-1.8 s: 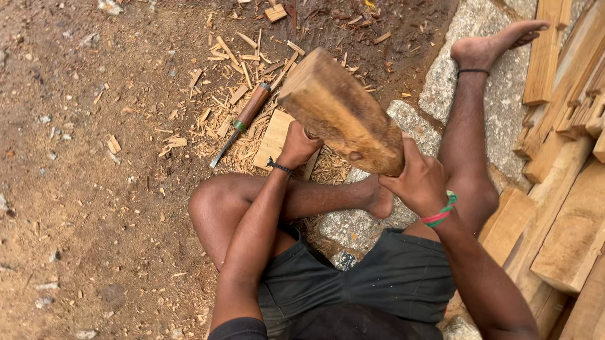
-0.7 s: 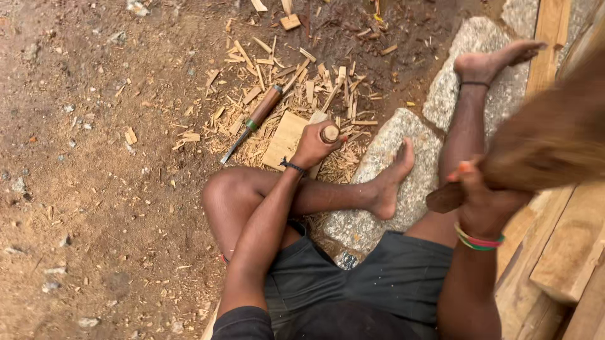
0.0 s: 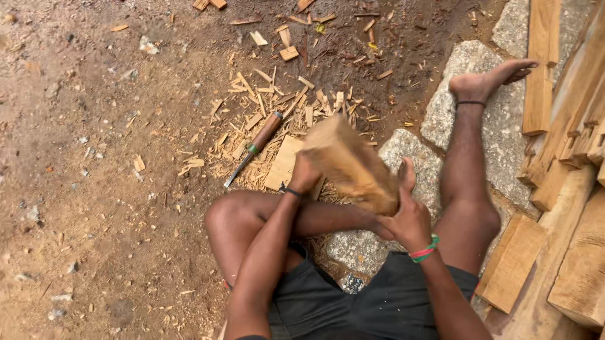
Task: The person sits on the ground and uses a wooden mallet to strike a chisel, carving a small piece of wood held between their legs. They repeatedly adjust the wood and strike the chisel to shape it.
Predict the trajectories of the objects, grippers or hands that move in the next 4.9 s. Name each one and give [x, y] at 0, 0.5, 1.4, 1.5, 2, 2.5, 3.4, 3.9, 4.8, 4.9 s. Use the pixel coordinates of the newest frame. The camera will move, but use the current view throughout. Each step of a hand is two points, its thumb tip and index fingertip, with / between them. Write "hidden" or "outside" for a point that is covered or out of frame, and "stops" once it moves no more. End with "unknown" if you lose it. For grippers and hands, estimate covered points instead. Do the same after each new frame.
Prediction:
large wooden mallet: [357, 172] [403, 190] [405, 193] [403, 191] [451, 159] [397, 152] [417, 156] [381, 162] [427, 171] [434, 168]
wide chisel with brown wooden handle: [313, 153] [298, 149] [338, 159] [338, 158] [330, 158] [333, 156] [335, 163] [334, 161] [329, 166] [320, 165]
left hand: [326, 159]/[320, 157] [333, 146]/[293, 125] [368, 151]/[354, 150] [365, 156]/[354, 149] [355, 147]/[345, 145] [355, 147]/[345, 140] [359, 155]/[349, 151] [353, 153]/[345, 153] [358, 157]/[348, 162] [347, 153]/[337, 157]
right hand: [378, 216]/[394, 186] [385, 225]/[384, 225] [387, 224]/[390, 229] [386, 222]/[388, 225] [424, 212]/[435, 199] [398, 195]/[413, 172] [409, 214]/[424, 193] [386, 208]/[405, 186] [417, 214]/[430, 206] [418, 212]/[431, 197]

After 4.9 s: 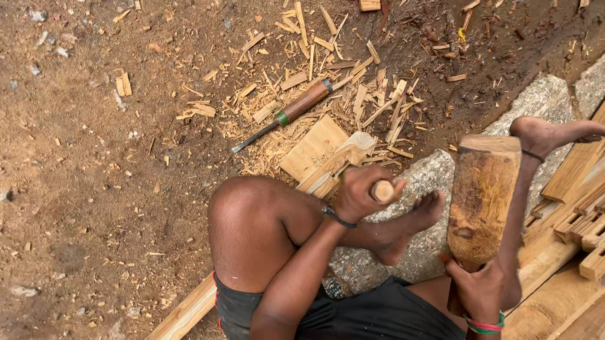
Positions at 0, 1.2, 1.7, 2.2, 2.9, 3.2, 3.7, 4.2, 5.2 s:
large wooden mallet: [478, 215] [580, 239] [417, 218] [416, 213] [406, 211] [520, 224] [401, 193] [392, 187] [389, 195]
wide chisel with brown wooden handle: [367, 184] [346, 157] hidden hidden hidden [338, 154] [333, 147] [344, 156] [364, 163]
left hand: [405, 183]/[390, 181] [366, 158]/[359, 159] [361, 165]/[359, 152] [367, 168]/[367, 148] [369, 173]/[368, 158] [363, 149]/[352, 146] [363, 140]/[347, 128] [380, 150]/[365, 141] [395, 165]/[379, 158]
right hand: [446, 255]/[463, 242] [468, 257]/[494, 248] [444, 233]/[472, 224] [434, 234]/[471, 221] [423, 237]/[448, 225] [455, 247]/[474, 233] [386, 226]/[384, 229] [387, 222]/[386, 226] [381, 225]/[378, 224]

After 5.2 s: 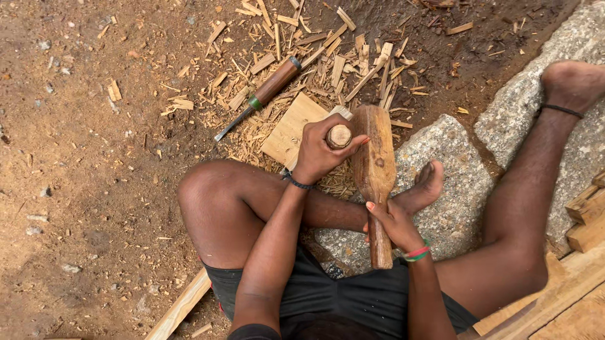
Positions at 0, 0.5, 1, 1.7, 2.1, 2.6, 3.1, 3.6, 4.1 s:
large wooden mallet: [376, 172] [359, 170] stops
wide chisel with brown wooden handle: [335, 140] [352, 142] [362, 150] [359, 166] [354, 161] [364, 159] [354, 145] [394, 192] [369, 155]
left hand: [368, 139]/[351, 133] [385, 143]/[372, 134] [397, 161]/[391, 142] [394, 168]/[385, 156] [393, 176]/[383, 158] [399, 166]/[388, 153] [404, 160]/[390, 144] [430, 215]/[421, 202] [409, 172]/[395, 151]
right hand: [371, 204]/[372, 202] [447, 108]/[455, 72] [333, 111]/[332, 107] [411, 110]/[388, 86] [318, 158]/[327, 154] [336, 159]/[345, 133] [320, 133]/[337, 126] [429, 212]/[402, 168] [398, 201]/[411, 190]

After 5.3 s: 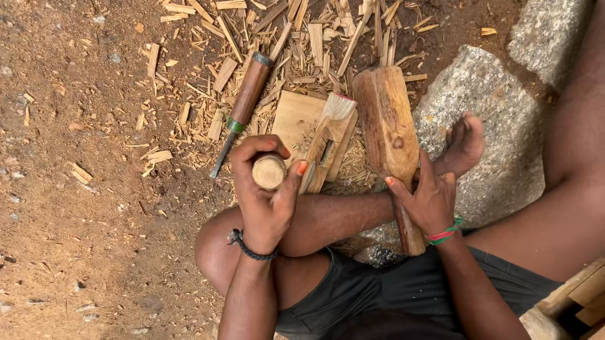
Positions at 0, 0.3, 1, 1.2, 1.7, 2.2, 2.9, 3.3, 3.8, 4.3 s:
large wooden mallet: [393, 146] [393, 155] outside outside [574, 202] [531, 209] outside [413, 178] outside [413, 178]
wide chisel with brown wooden handle: [271, 173] [317, 183] [320, 145] [343, 157] [358, 142] [374, 125] [368, 132] [362, 131] [354, 129] hidden
left hand: [307, 163]/[276, 145] [343, 186]/[331, 166] [348, 163]/[343, 157] [368, 171]/[361, 154] [375, 171]/[368, 146] [402, 154]/[388, 99] [401, 149]/[385, 114] [367, 134]/[366, 112] [379, 151]/[379, 104] [359, 147]/[358, 123]
right hand: [389, 180]/[421, 146] [388, 186]/[418, 150] [533, 274]/[534, 223] [499, 296]/[498, 227] [463, 225]/[510, 209] [447, 233]/[477, 209] [465, 239]/[524, 221] [438, 229]/[492, 172] outside [431, 228]/[493, 173]

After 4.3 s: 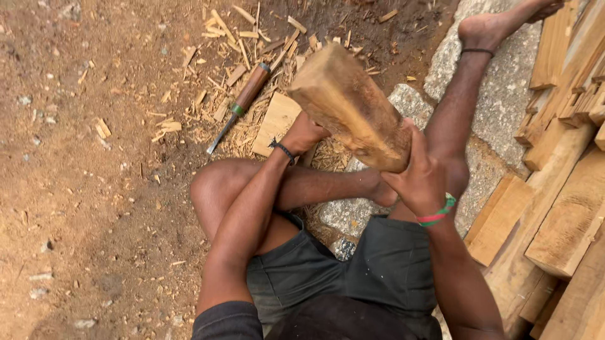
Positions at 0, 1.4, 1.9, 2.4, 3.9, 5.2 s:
large wooden mallet: [361, 115] [536, 193] [552, 183] [566, 174] [454, 115] [373, 144]
wide chisel with brown wooden handle: hidden [332, 111] [332, 99] [335, 107] [318, 106] [291, 100]
left hand: [333, 133]/[333, 115] [350, 128]/[352, 106] [353, 115]/[350, 100] [357, 117]/[352, 105] [341, 113]/[334, 107] [317, 94]/[306, 96]
right hand: [380, 172]/[411, 118] [474, 169]/[505, 166] unknown

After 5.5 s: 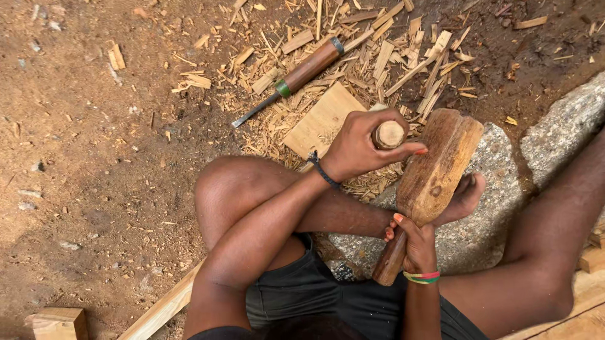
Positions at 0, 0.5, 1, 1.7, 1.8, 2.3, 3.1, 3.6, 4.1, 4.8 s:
large wooden mallet: [432, 181] [468, 179] [477, 179] [439, 184] [437, 176] outside [503, 187] [510, 161] [525, 154] [525, 154]
wide chisel with brown wooden handle: [381, 137] [391, 144] [393, 149] [381, 152] [379, 153] [376, 146] [345, 144] [322, 128] [394, 157] [450, 247]
left hand: [420, 153]/[403, 137] [425, 159]/[410, 141] [419, 164]/[416, 140] [402, 170]/[400, 145] [396, 170]/[398, 144] [391, 164]/[386, 155] [386, 141]/[368, 136] [366, 120]/[344, 110] [430, 187]/[413, 166] [205, 274]/[178, 258]
right hand: [398, 215]/[398, 213] [422, 220]/[432, 216] [481, 239]/[552, 212] [438, 239]/[508, 212] [440, 236]/[501, 208] [513, 240]/[584, 247] [471, 212]/[502, 205] [480, 190]/[512, 188] [382, 157]/[405, 142] [429, 254]/[419, 255]

